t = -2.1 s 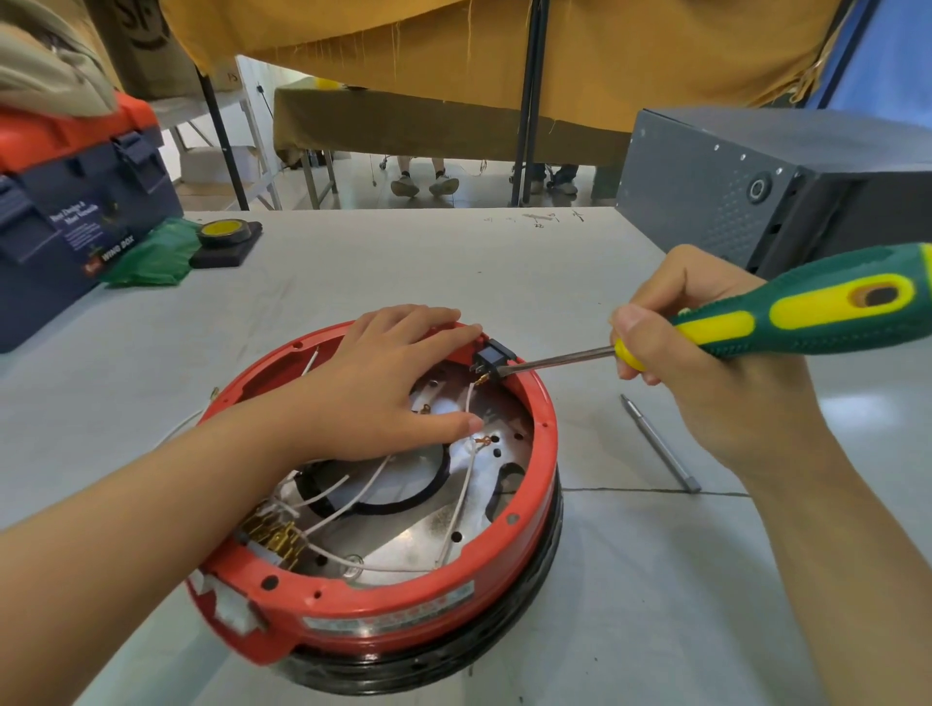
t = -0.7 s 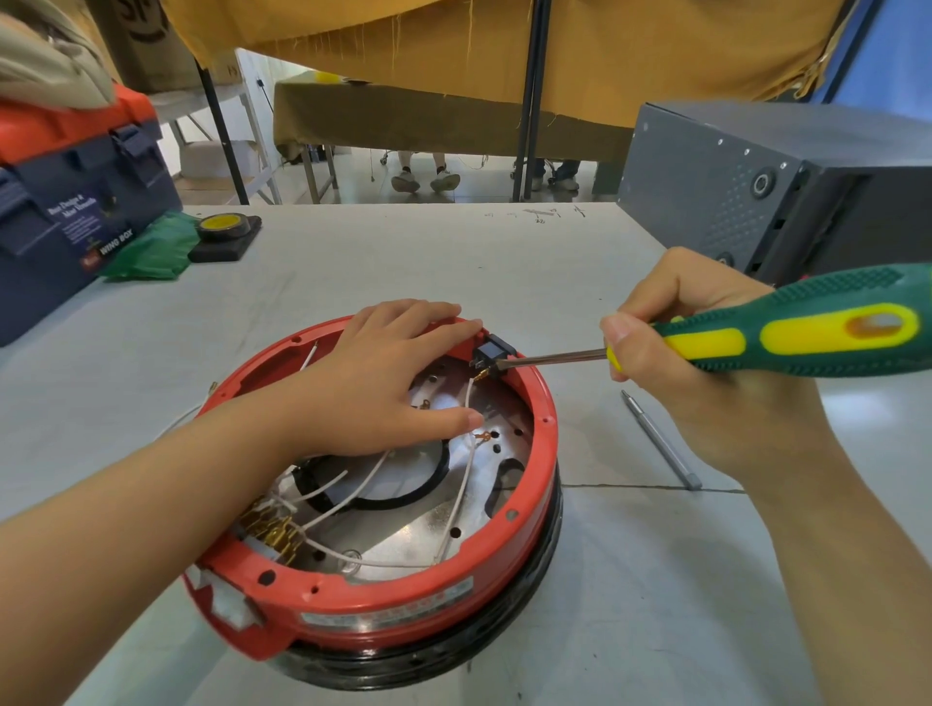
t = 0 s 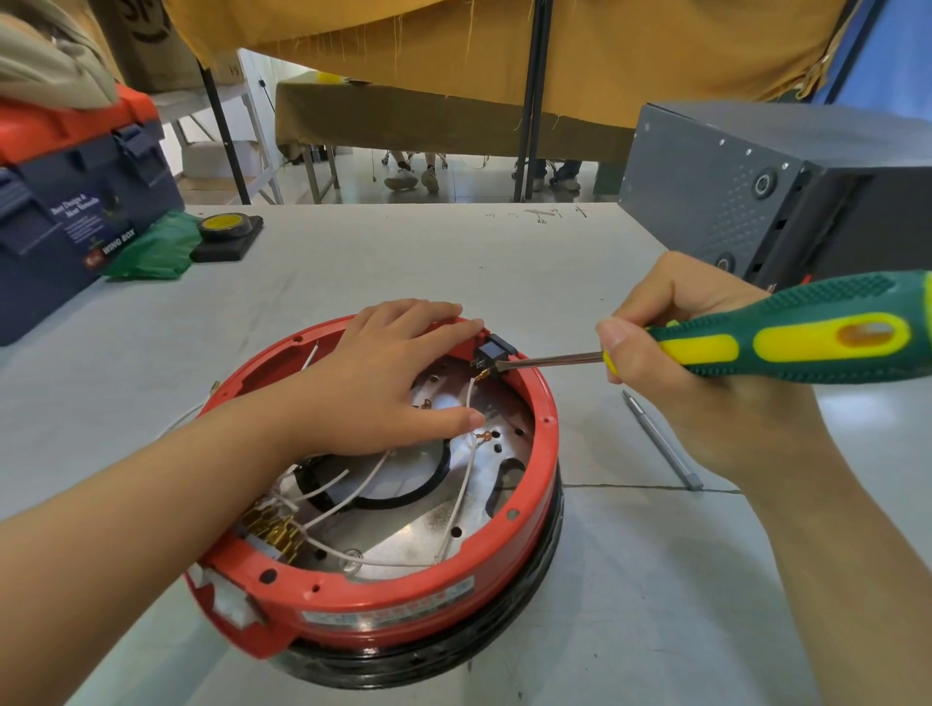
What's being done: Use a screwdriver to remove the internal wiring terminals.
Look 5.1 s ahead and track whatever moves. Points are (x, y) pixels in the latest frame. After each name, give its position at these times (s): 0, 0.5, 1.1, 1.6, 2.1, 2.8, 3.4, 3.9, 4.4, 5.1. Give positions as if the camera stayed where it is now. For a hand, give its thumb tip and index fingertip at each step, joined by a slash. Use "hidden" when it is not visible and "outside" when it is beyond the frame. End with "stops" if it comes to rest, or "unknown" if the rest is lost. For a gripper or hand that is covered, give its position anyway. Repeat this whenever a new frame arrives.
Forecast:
green and yellow screwdriver: (706, 348) (718, 324) (678, 319) (730, 304) (654, 331) (644, 330) (621, 344) (617, 344) (639, 341) (693, 333)
round red cooker base with wiring: (377, 492) (377, 492) (377, 492) (377, 492) (377, 489) (410, 501) (422, 502) (424, 494) (390, 502) (380, 522)
left hand: (486, 411)/(494, 312) (491, 411)/(495, 313) (491, 411)/(495, 308) (474, 381)/(484, 311) (377, 342)/(375, 311) (292, 377)/(313, 341) (302, 373)/(311, 360) (367, 328)/(403, 319) (403, 328)/(444, 329) (406, 342)/(452, 335)
right hand: (603, 319)/(618, 349) (625, 295)/(640, 328) (604, 306)/(618, 337) (657, 270)/(675, 307) (589, 291)/(570, 300) (561, 306)/(558, 297) (558, 328)/(535, 311) (547, 332)/(550, 333) (568, 331)/(576, 357) (601, 325)/(598, 342)

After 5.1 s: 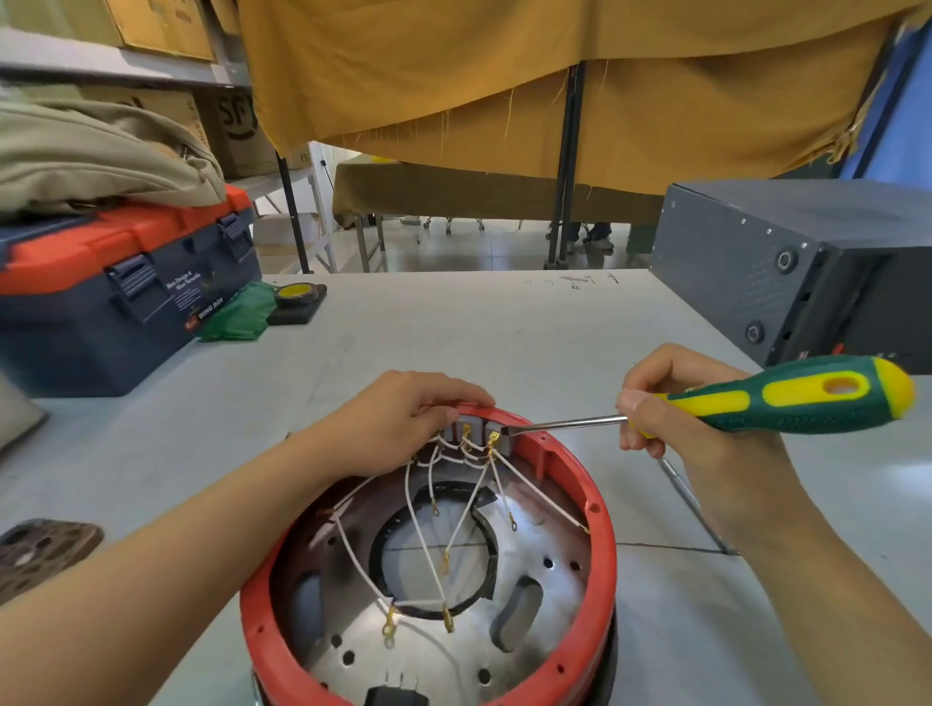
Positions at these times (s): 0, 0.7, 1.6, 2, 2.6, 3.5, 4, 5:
left hand: (455, 404)/(495, 398) (490, 409)/(516, 395) stops
right hand: (626, 398)/(625, 412) (609, 420)/(630, 414) (639, 405)/(643, 414) (634, 401)/(643, 416) (627, 405)/(634, 416) (641, 383)/(661, 403) (639, 395)/(646, 406) (631, 401)/(642, 414)

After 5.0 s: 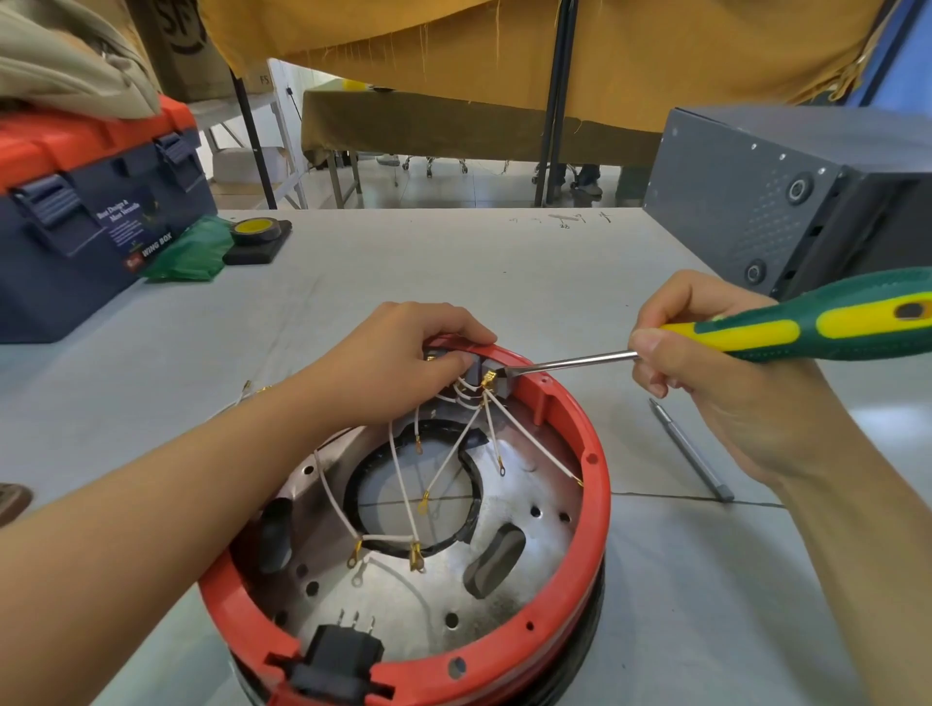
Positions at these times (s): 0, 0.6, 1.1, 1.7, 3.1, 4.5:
green and yellow screwdriver: (731, 338) (717, 328) (721, 344) (707, 329) (722, 350) (730, 333)

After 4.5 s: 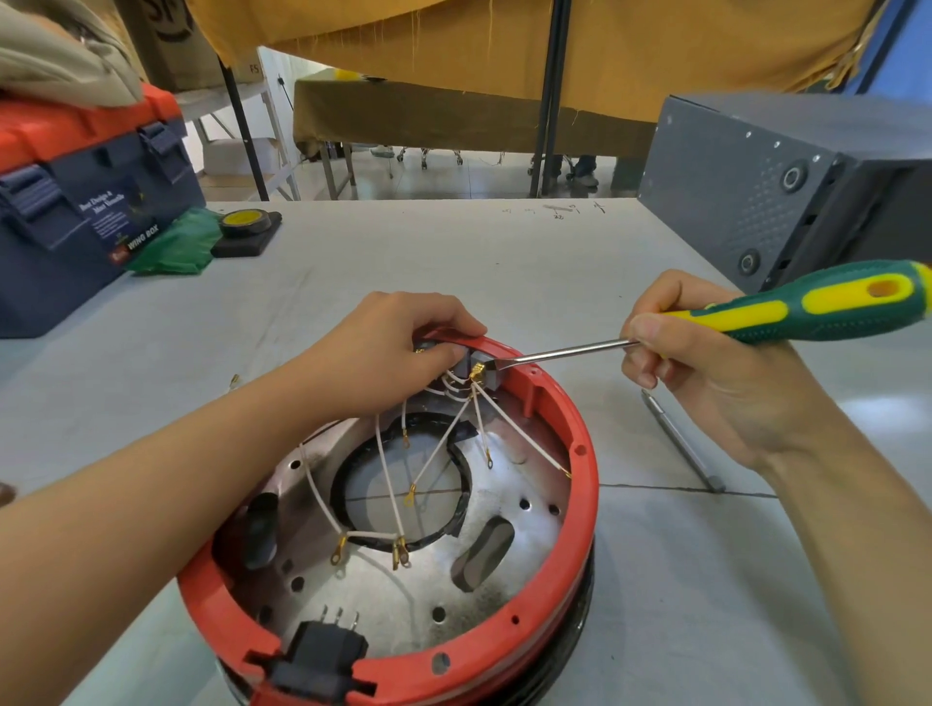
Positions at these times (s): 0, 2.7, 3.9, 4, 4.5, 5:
green and yellow screwdriver: (721, 322) (699, 316) (727, 302) (717, 307) (716, 313) (700, 309)
right hand: (631, 327)/(646, 343) (579, 328)/(606, 349) (632, 303)/(651, 322) (631, 307)/(640, 325) (622, 317)/(639, 335) (635, 297)/(656, 320)

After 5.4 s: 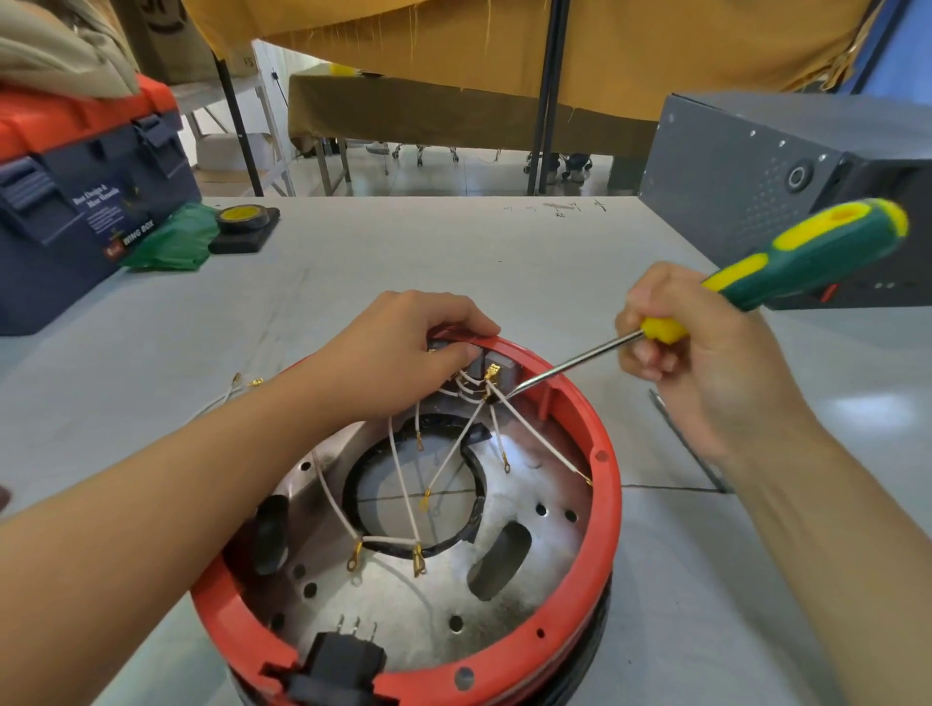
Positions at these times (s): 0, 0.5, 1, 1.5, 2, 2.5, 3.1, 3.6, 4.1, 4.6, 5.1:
green and yellow screwdriver: (706, 297) (745, 309) (742, 314) (708, 256) (671, 194) (698, 221) (689, 280) (723, 271) (700, 263) (694, 269) (728, 277)
right hand: (629, 302)/(654, 327) (657, 307)/(656, 328) (650, 311)/(651, 336) unknown

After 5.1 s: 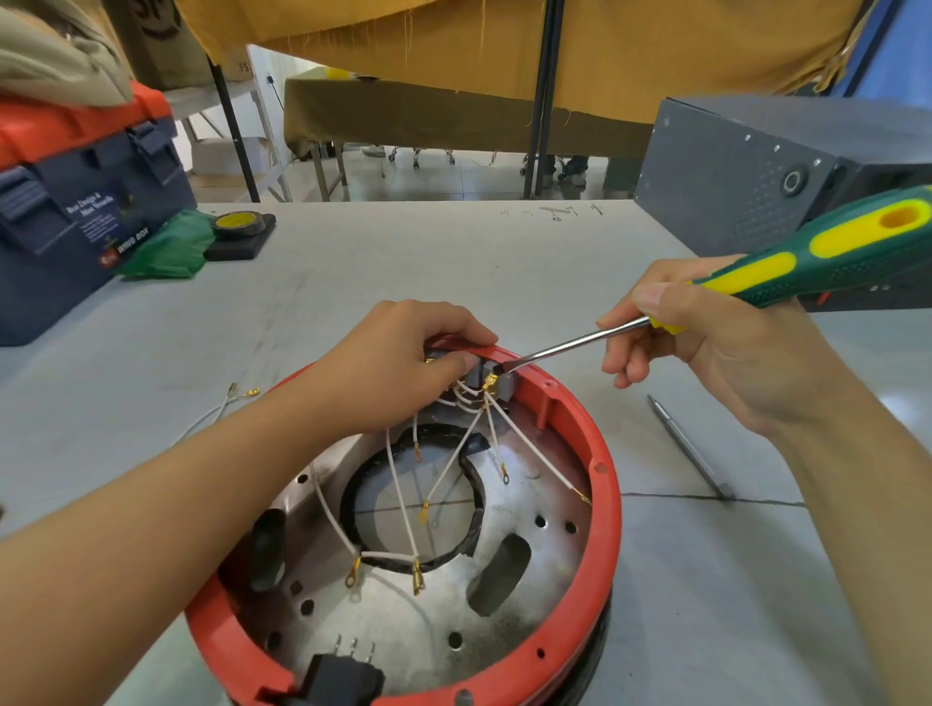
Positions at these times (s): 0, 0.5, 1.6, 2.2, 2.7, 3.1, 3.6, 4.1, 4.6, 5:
green and yellow screwdriver: (725, 287) (726, 282) (674, 217) (680, 260) (725, 234) (743, 271) (758, 271) (756, 264) (694, 200) (618, 174)
round red cooker base with wiring: (403, 531) (403, 531) (403, 531) (403, 531) (405, 530) (403, 528) (411, 527) (387, 537) stops
left hand: (471, 347)/(501, 334) (472, 348)/(502, 335) (472, 349)/(502, 336) (472, 348)/(502, 337) (469, 346)/(503, 333) (474, 347)/(501, 313) (514, 430)/(463, 311) (519, 430)/(504, 325) (490, 422)/(500, 391) (490, 420)/(500, 397)
right hand: (634, 295)/(599, 329) (632, 293)/(601, 325) (590, 246)/(577, 294) (617, 264)/(598, 304) (637, 248)/(629, 287) (666, 261)/(683, 292) (648, 251)/(686, 295) (650, 243)/(680, 302) (593, 212)/(631, 262) (531, 216)/(587, 241)

